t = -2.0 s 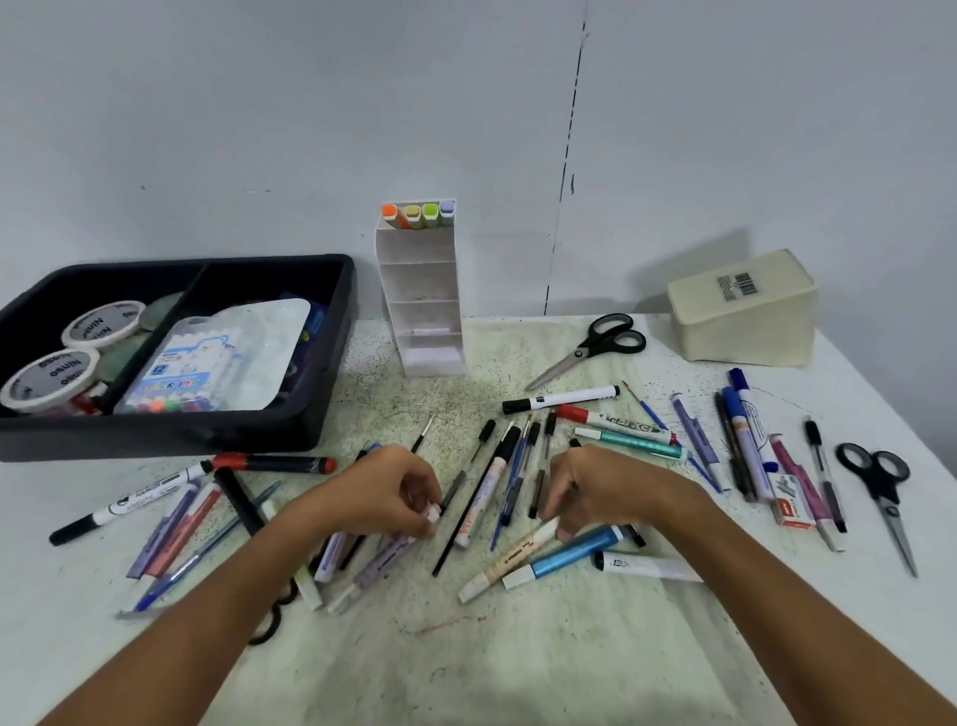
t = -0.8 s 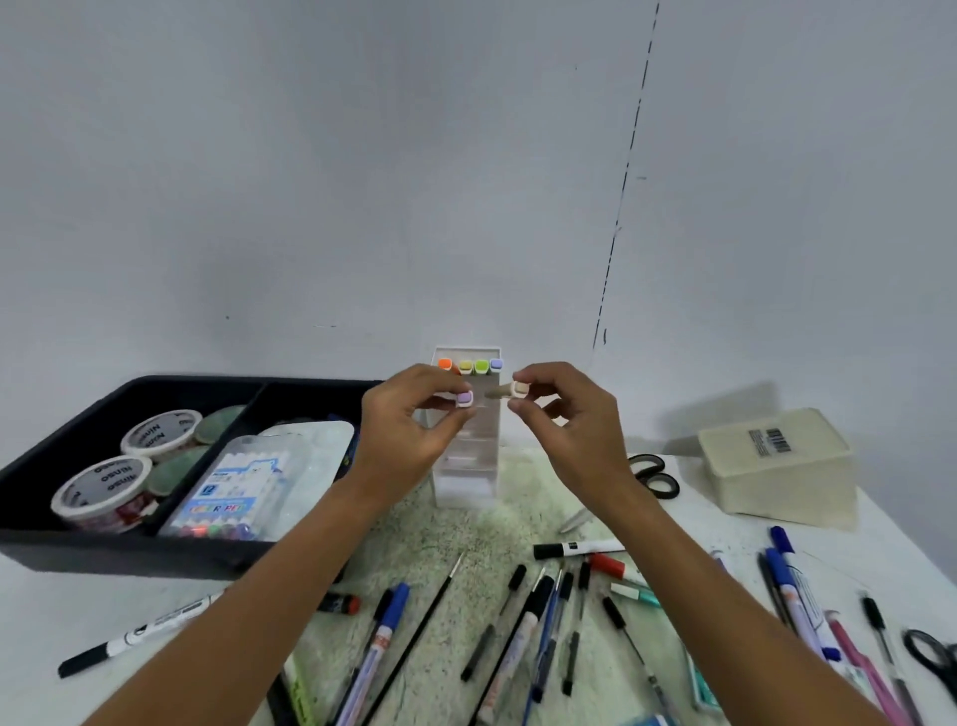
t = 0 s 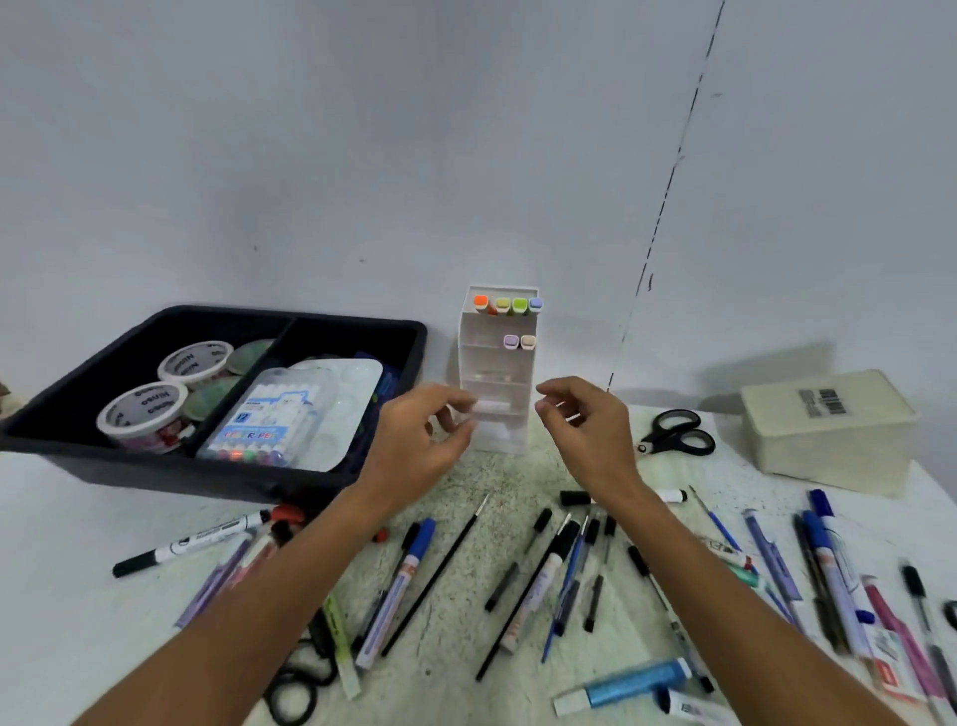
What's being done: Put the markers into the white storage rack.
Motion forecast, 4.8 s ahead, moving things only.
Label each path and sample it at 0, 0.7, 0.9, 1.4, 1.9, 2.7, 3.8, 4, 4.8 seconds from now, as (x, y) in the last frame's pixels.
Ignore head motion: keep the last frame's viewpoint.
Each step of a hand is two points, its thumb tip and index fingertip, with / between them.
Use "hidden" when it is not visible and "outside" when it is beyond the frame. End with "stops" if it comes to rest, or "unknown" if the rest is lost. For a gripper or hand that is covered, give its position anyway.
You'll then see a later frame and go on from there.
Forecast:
coral red marker: (251, 561) (247, 562) (246, 562) (244, 562) (254, 548) (386, 410) (473, 339) stops
lime green marker: (339, 641) (339, 641) (339, 641) (344, 611) (305, 539) (449, 397) (495, 340) stops
purple marker: (215, 581) (215, 581) (215, 581) (215, 581) hidden hidden hidden hidden (228, 559)
left hand: (469, 421)/(474, 403) (317, 617)/(304, 580) (305, 623)/(293, 580) (227, 581)/(223, 564) (252, 560)/(245, 553) (398, 418)/(382, 399) (463, 356)/(467, 314) (415, 372)/(415, 337) (234, 559)/(228, 554)
right hand: (540, 403)/(536, 391) (374, 547)/(368, 528) (322, 588)/(322, 554) (315, 579)/(338, 577) (307, 558)/(307, 541) (445, 408)/(442, 388) (504, 350)/(500, 319) (470, 381)/(464, 352) (427, 513)/(415, 505)

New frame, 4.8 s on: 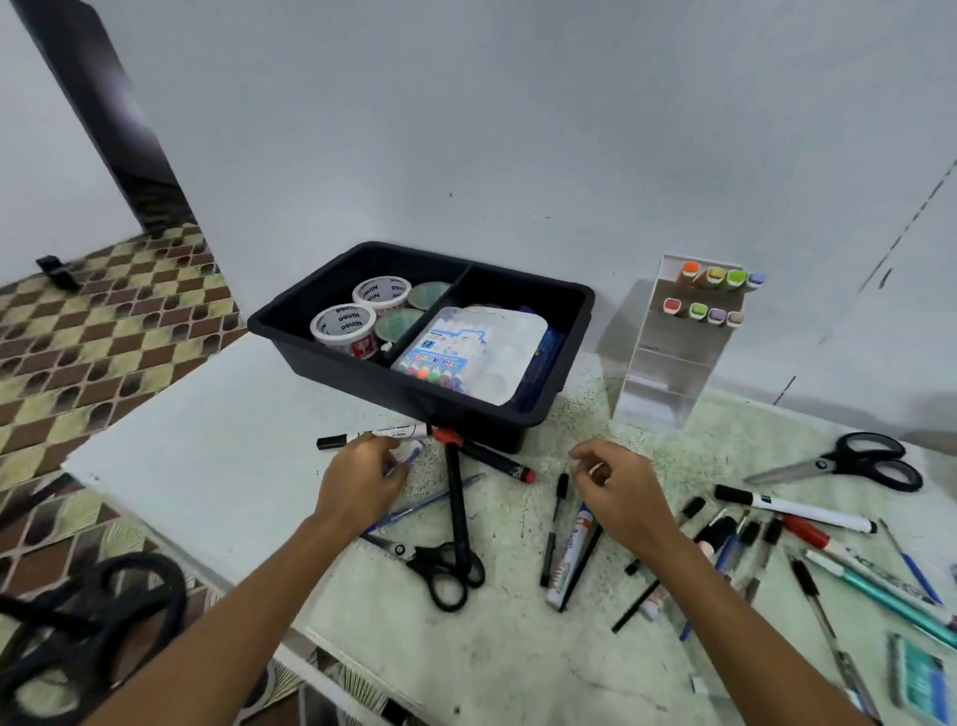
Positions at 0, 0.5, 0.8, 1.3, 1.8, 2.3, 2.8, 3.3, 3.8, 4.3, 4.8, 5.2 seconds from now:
purple marker: (401, 460) (475, 488) (556, 511) (683, 556) (698, 554) (705, 501) (702, 340) (693, 354) stops
teal green marker: (885, 597) (885, 597) (885, 597) (885, 597) (916, 610) (939, 537) (785, 353) (724, 359) (709, 360) stops
sky blue marker: (741, 687) (741, 687) (741, 687) (741, 687) (741, 687) (741, 687) (741, 687) (741, 687) (741, 687) (742, 686) (752, 630) (738, 607)
left hand: (406, 461)/(400, 456) (479, 491)/(477, 486) (572, 507)/(582, 482) (721, 538)/(732, 495) (733, 524)/(745, 499) (718, 481)/(726, 457) (698, 352)/(721, 336) (687, 362)/(701, 343) (703, 464)/(712, 447) outside/(809, 674) (778, 642)/(861, 573) (785, 600)/(808, 548)
right hand: (581, 467)/(569, 457) (610, 475)/(597, 462) (700, 499)/(686, 484) (918, 608)/(922, 591) (939, 641)/(953, 625) (932, 516)/(944, 511) (772, 370)/(787, 340) (722, 369)/(725, 349) (786, 439)/(776, 424) outside outside outside

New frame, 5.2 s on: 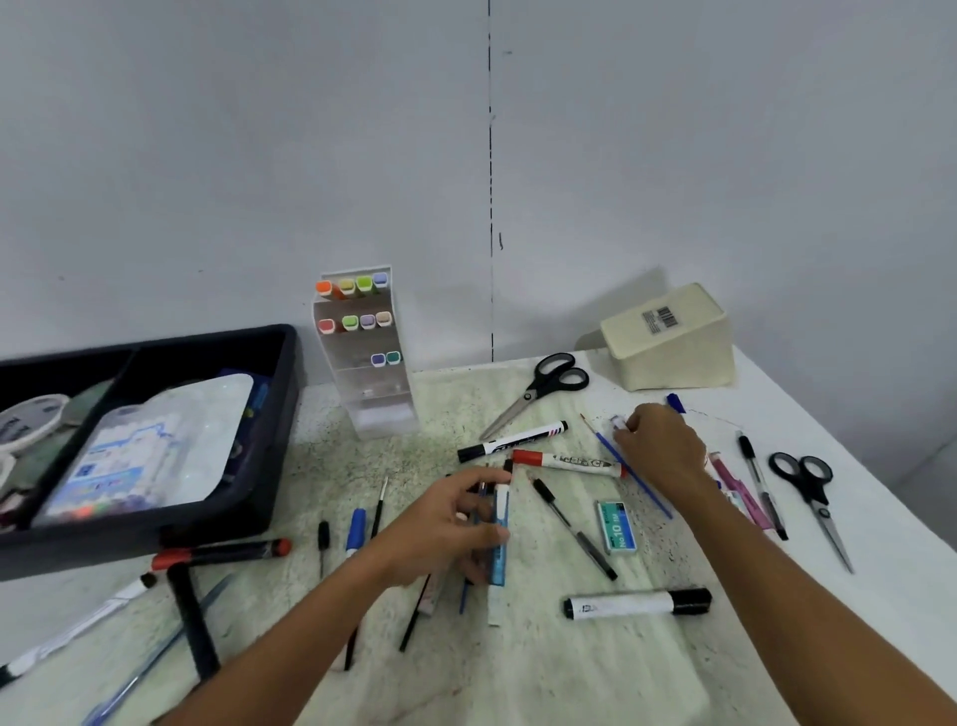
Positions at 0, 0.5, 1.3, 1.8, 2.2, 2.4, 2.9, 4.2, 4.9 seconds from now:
sky blue marker: (498, 551) (415, 478) (337, 363) (346, 364) stops
violet-blue marker: (621, 428) (475, 409) (359, 359) stops
magenta marker: (742, 494) (742, 494) (742, 494) (742, 494) (742, 494) (742, 494) hidden (567, 442) (292, 354)
left hand: (508, 532)/(513, 478) (418, 453)/(409, 437) (340, 372)/(336, 354) (341, 396)/(329, 364) (428, 471)/(430, 456) (476, 465)/(481, 446) (588, 468)/(593, 446) (556, 422)/(551, 409) (282, 360)/(277, 336)
right hand: (625, 430)/(637, 445) (477, 403)/(485, 385) (367, 365)/(356, 350) (368, 372)/(360, 351) (488, 413)/(480, 399) (569, 432)/(562, 421) (695, 450)/(703, 474) (543, 431)/(560, 395) (396, 357)/(417, 310)

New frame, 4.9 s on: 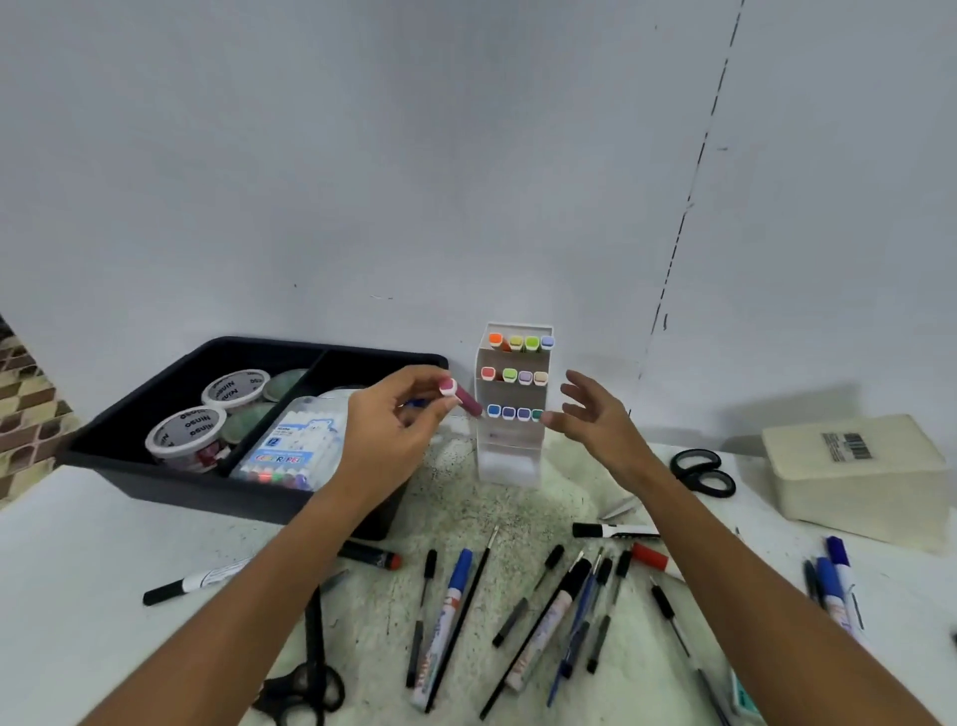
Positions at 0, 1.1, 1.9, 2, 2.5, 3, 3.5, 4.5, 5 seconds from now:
magenta marker: (461, 395) (479, 401) stops
green staple box: (742, 695) (742, 695) (742, 695) (742, 695) (741, 686) (741, 677) (635, 570) (498, 448) (497, 442)
red and white staple box: outside outside outside outside outside outside (747, 592) (518, 456) (506, 440)
left hand: (450, 397)/(454, 378) (478, 408)/(484, 385) (609, 608)/(619, 580) (652, 640)/(660, 608) (768, 714)/(767, 661) (771, 716)/(766, 646) (649, 598)/(650, 547) (492, 471)/(502, 444) (491, 453)/(501, 428)
right hand: (539, 415)/(565, 372) (533, 402)/(546, 361) (681, 533)/(682, 506) (740, 571)/(737, 545) outside/(856, 679) outside/(877, 684) (732, 612)/(727, 554) (519, 473)/(512, 447) (518, 455)/(506, 420)

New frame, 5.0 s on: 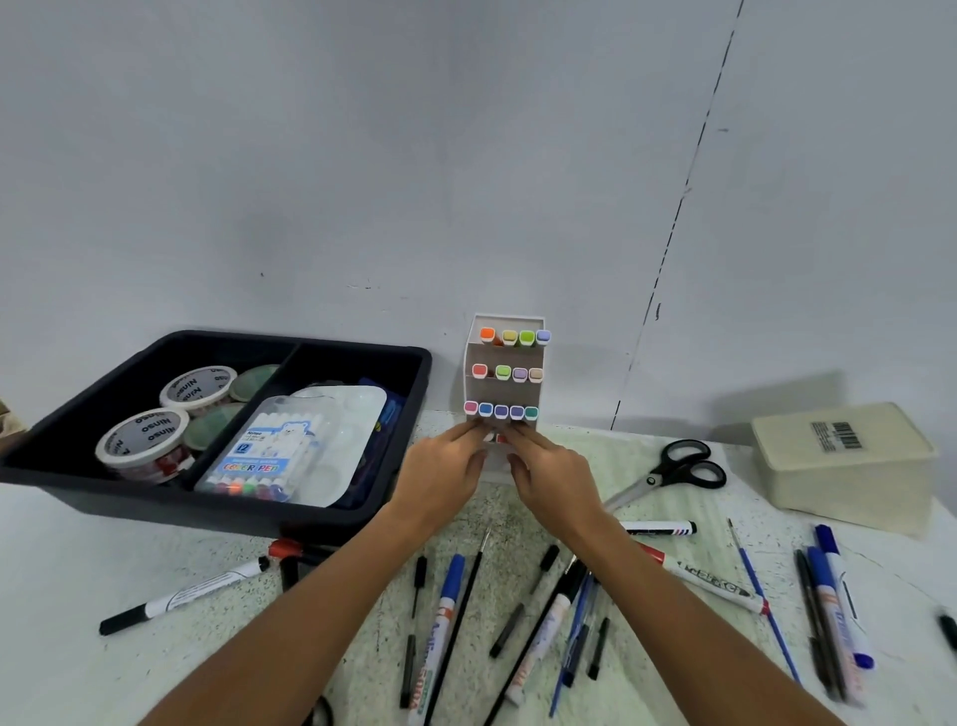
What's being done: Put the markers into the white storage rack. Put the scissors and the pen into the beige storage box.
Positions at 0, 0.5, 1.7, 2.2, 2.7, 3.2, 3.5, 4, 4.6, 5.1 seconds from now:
red and white staple box: (496, 439) (517, 436) stops
beige storage box: (845, 466) (845, 466) (845, 466) (842, 459) (868, 462) (885, 471) (816, 443) (714, 436) (663, 440) (655, 431)
large black-handled scissors: (665, 475) (665, 475) (676, 482) (686, 549) (676, 555) stops
black-capped whiteboard marker: (649, 527) (649, 527) (649, 527) (628, 554) stops
red-capped whiteboard marker: (706, 581) (706, 581) (706, 581) (718, 630) (706, 628) stops
blue paintbrush: (766, 603) (766, 603) (766, 603) (804, 672) stops
left hand: (482, 454)/(493, 427) (499, 516)/(498, 490) (738, 543)/(712, 476) (767, 639)/(731, 551) (850, 512)/(850, 438) (868, 510)/(830, 379) (810, 457)/(691, 380) (727, 451)/(627, 393) (661, 497)/(618, 408) (651, 479)/(614, 406)
right hand: (511, 454)/(497, 418) (532, 493)/(524, 468) (837, 487)/(898, 423) (837, 487)/(901, 427) (875, 518)/outside (935, 522)/outside (841, 502)/(883, 427) (729, 461)/(743, 397) (689, 469)/(696, 403) (673, 480)/(687, 400)

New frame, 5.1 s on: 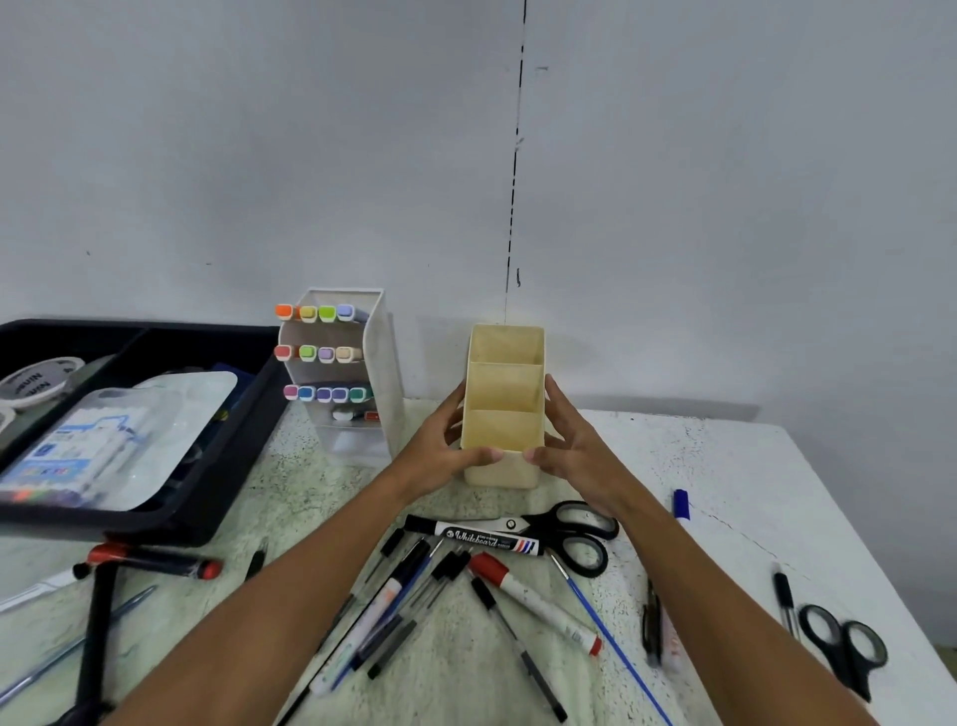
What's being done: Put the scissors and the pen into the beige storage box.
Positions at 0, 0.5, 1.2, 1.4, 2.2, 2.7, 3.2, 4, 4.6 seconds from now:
large black-handled scissors: (538, 528) (538, 528) (535, 527) (537, 523) (471, 539) (321, 594) (97, 700) outside outside
black-handled scissors: (84, 716) (84, 716) (84, 716) (84, 716) (84, 716) (84, 716) (79, 721) outside (117, 656)
left hand: (502, 456)/(476, 381) (499, 455)/(466, 411) (450, 567)/(463, 540) (447, 565)/(460, 542) (475, 455)/(504, 472) (290, 516)/(337, 514) outside/(14, 669) outside outside
right hand: (524, 455)/(541, 371) (522, 451)/(537, 390) (564, 572)/(560, 507) (572, 563)/(571, 486) (526, 574)/(521, 455) (385, 545)/(364, 446) (232, 624)/(194, 601) outside/(100, 701) (125, 695)/(105, 626)

